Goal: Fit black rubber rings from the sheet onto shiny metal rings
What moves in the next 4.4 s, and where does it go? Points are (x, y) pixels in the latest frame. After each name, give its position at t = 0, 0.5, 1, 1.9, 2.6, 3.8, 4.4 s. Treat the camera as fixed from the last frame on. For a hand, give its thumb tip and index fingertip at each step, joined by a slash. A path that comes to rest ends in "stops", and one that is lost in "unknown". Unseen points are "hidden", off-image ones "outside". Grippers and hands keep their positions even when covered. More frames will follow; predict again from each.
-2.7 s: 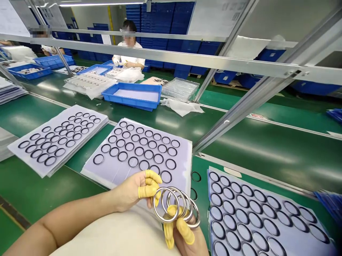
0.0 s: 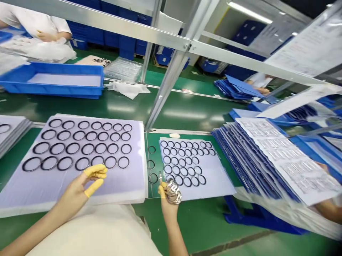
stack of shiny metal rings: (173, 192) (186, 197) (190, 196) (114, 196) (127, 201) (124, 203) (115, 205)
left hand: (101, 178)/(103, 168) (114, 181)/(116, 175) (115, 182)/(118, 177) (111, 189)/(126, 179) (98, 187)/(110, 170) (96, 233)/(119, 224) (108, 207)/(103, 213)
right hand: (160, 185)/(160, 183) (182, 199)/(182, 202) (183, 188)/(178, 185) (95, 232)/(86, 216) (107, 221)/(96, 210) outside/(108, 176) outside/(100, 191)

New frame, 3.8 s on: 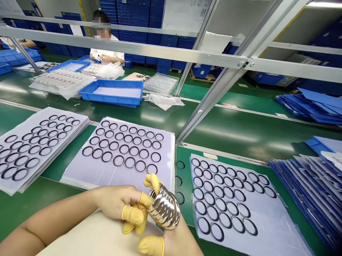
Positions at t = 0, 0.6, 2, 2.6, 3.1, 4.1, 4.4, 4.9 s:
stack of shiny metal rings: (164, 207) (154, 206) (149, 215) (141, 213) (153, 217) (153, 218) (143, 213) (106, 183)
left hand: (142, 222)/(154, 226) (151, 204)/(143, 209) (118, 246)/(137, 250) (136, 210)/(132, 220) (139, 209)/(140, 218) (147, 215)/(146, 214) (132, 208)/(135, 210) (102, 181)/(107, 184)
right hand: (146, 254)/(149, 177) (131, 249)/(141, 188) outside/(136, 186) (127, 253)/(134, 194) outside/(122, 230) outside/(139, 190) (129, 255)/(131, 200) (95, 196)/(95, 191)

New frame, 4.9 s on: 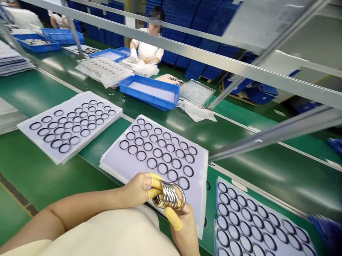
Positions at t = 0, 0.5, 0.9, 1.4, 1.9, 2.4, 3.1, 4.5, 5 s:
stack of shiny metal rings: (169, 196) (128, 170) (132, 162) (137, 165) (131, 170) (143, 176) (154, 183) hidden hidden
left hand: (161, 190)/(167, 195) (116, 169)/(128, 169) (104, 156)/(111, 149) (112, 165)/(116, 163) (119, 168)/(121, 168) (127, 173)/(128, 174) (137, 179)/(137, 180) (122, 147)/(122, 146) (123, 143)/(124, 141)
right hand: (164, 208)/(160, 200) (124, 175)/(126, 176) (126, 164)/(128, 167) (137, 164)/(134, 164) (127, 174)/(129, 174) (136, 179)/(140, 179) (148, 187)/(151, 187) (182, 186)/(183, 187) (194, 191)/(185, 191)

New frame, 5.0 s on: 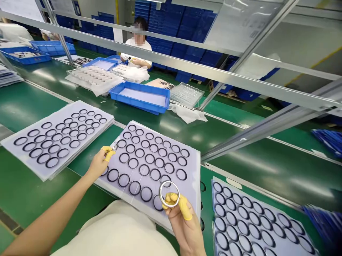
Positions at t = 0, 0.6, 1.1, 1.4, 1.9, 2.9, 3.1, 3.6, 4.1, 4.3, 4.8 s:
stack of shiny metal rings: hidden hidden hidden hidden hidden (199, 225) (198, 226) (200, 224) (204, 219) (200, 217) (196, 223)
shiny metal ring: (169, 194) (171, 207) (188, 212) (173, 211) (176, 219) hidden hidden hidden hidden hidden hidden
shiny metal ring: (114, 148) (156, 206) (165, 206) (167, 213) (171, 220) hidden hidden hidden hidden hidden hidden
shiny metal ring: (166, 180) (166, 180) (166, 180) (166, 180) (166, 180) (186, 208) (187, 219) hidden hidden hidden hidden
shiny metal ring: (155, 174) (155, 174) (155, 174) (155, 174) (155, 174) hidden hidden hidden (167, 178) (179, 200) (182, 217)
left hand: (113, 152)/(114, 150) (160, 205)/(156, 209) (159, 193)/(163, 189) (161, 198)/(166, 188) (168, 206)/(169, 194) (192, 198)/(183, 189) (195, 208)/(186, 196) (175, 189)/(176, 187) (165, 179)/(166, 181) (182, 188)/(177, 182) (186, 206)/(181, 195)
right hand: (180, 198)/(173, 199) (183, 213)/(174, 218) (198, 216)/(191, 222) (181, 227)/(173, 231) (187, 234)/(176, 238) (200, 230)/(188, 225) (201, 242)/(190, 235) (208, 237)/(199, 236) (211, 226)/(203, 234) (202, 223)/(194, 224) (202, 239)/(186, 229)

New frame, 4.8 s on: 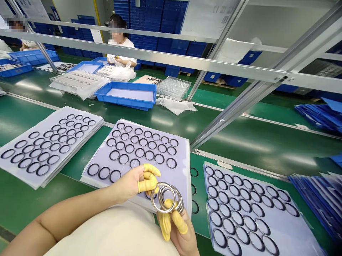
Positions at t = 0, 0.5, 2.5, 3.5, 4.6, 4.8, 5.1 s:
stack of shiny metal rings: (172, 199) (171, 197) (167, 192) (161, 197) (164, 198) (165, 198) (160, 197)
shiny metal ring: (135, 164) (135, 164) (128, 159) (157, 197) hidden hidden hidden
shiny metal ring: (123, 159) (123, 159) (123, 159) (123, 159) (108, 158) (122, 167) (137, 200)
left hand: (158, 184)/(158, 177) (135, 170)/(135, 171) (128, 161)/(128, 163) (152, 182)/(147, 187) (119, 157)/(117, 158) (127, 161)/(128, 161) (152, 185)/(149, 183)
right hand: (175, 211)/(164, 207) (177, 202)/(171, 216) (172, 197)/(165, 205) (163, 210)/(153, 209) unknown

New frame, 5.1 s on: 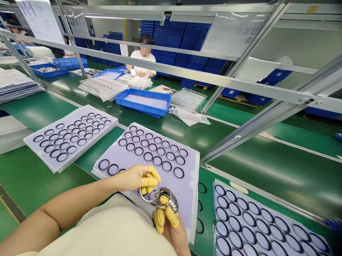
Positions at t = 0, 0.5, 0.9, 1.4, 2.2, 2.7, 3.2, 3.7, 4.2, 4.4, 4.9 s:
stack of shiny metal rings: (167, 200) (168, 205) (167, 209) (167, 199) (162, 201) (172, 202) (172, 205) (176, 209) (172, 213) stops
shiny metal ring: (149, 190) (167, 205) hidden hidden hidden hidden hidden hidden hidden hidden hidden
left hand: (162, 183)/(158, 182) (176, 195)/(170, 193) (166, 204)/(177, 194) (159, 195)/(172, 182) (164, 194)/(174, 191) (148, 185)/(155, 184) (157, 212)/(145, 219) (159, 216)/(164, 228) (171, 211)/(163, 216) (169, 217)/(165, 217) (169, 213)/(159, 214)
right hand: (167, 205)/(159, 205) (172, 217)/(158, 210) (157, 227)/(151, 231) (161, 211)/(150, 206) (146, 215)/(138, 207) (153, 209)/(147, 200) (144, 238)/(143, 196) outside/(162, 187) (157, 255)/(161, 188) (158, 249)/(167, 184) (159, 245)/(166, 187)

